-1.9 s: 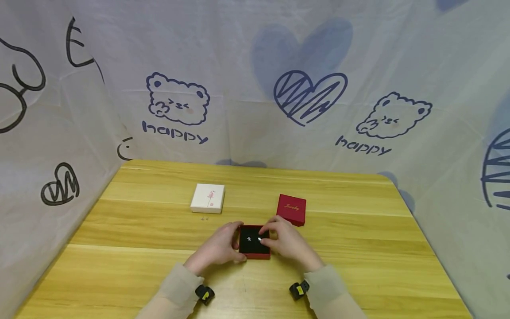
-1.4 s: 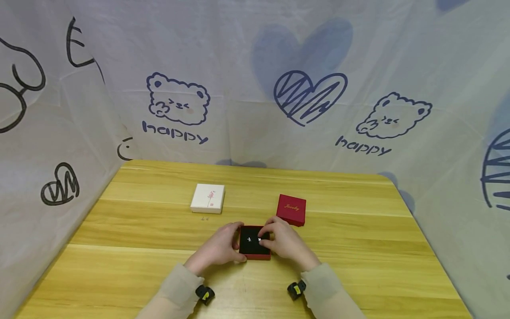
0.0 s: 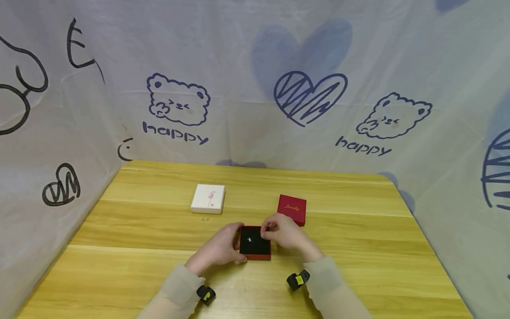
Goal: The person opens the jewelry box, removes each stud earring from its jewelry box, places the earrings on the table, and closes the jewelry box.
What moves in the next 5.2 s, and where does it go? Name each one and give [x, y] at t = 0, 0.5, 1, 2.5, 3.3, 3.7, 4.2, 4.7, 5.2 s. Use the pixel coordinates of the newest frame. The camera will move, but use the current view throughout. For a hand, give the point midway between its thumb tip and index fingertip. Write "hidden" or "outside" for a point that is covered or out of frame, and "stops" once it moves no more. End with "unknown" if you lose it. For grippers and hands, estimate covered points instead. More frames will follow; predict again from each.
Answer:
small silver stud earring: [262, 236] [264, 223] [264, 221] hidden hidden hidden hidden hidden hidden
small silver stud earring: [249, 239] [249, 239] [249, 239] [249, 239] [250, 240] [249, 239] [250, 239] [250, 239] [252, 229]
right hand: [260, 230] [262, 217] [262, 217] [257, 228] [248, 235] [248, 235] [249, 236] [249, 236] [251, 225]

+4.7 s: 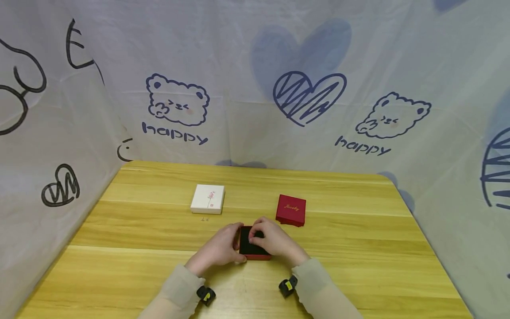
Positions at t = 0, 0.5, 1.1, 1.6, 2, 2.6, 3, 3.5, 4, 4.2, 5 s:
small silver stud earring: [249, 239] [252, 229] [258, 216] stops
right hand: [249, 235] [251, 225] [256, 212] [256, 216] [255, 214] [274, 206] [284, 205] [288, 207] [288, 208] [289, 209] [282, 211]

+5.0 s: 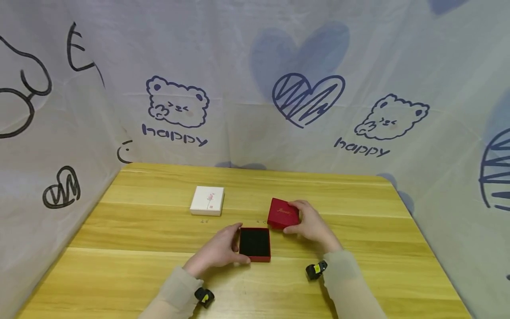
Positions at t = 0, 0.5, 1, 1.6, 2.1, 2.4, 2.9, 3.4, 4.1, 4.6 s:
red jewelry box base with black insert: [254, 245] [255, 245] [255, 248] [255, 250] [255, 251] stops
red jewelry box lid with gold lettering: [283, 214] [269, 219] [259, 230] [257, 239] [256, 240] [256, 241] [256, 242] stops
right hand: [282, 212] [268, 217] [259, 227] [256, 234] [256, 236] [256, 237] [256, 239] stops

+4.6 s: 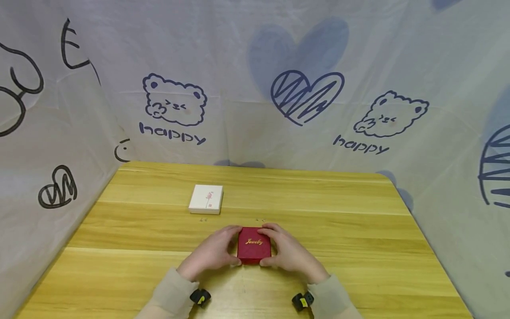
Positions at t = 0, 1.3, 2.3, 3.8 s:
red jewelry box base with black insert: [254, 253] [253, 253] [257, 221] [260, 209]
red jewelry box lid with gold lettering: [254, 245] [254, 245] [257, 213] [261, 202]
left hand: [240, 239] [242, 237] [245, 207] [248, 200]
right hand: [256, 241] [261, 239] [266, 209] [268, 198]

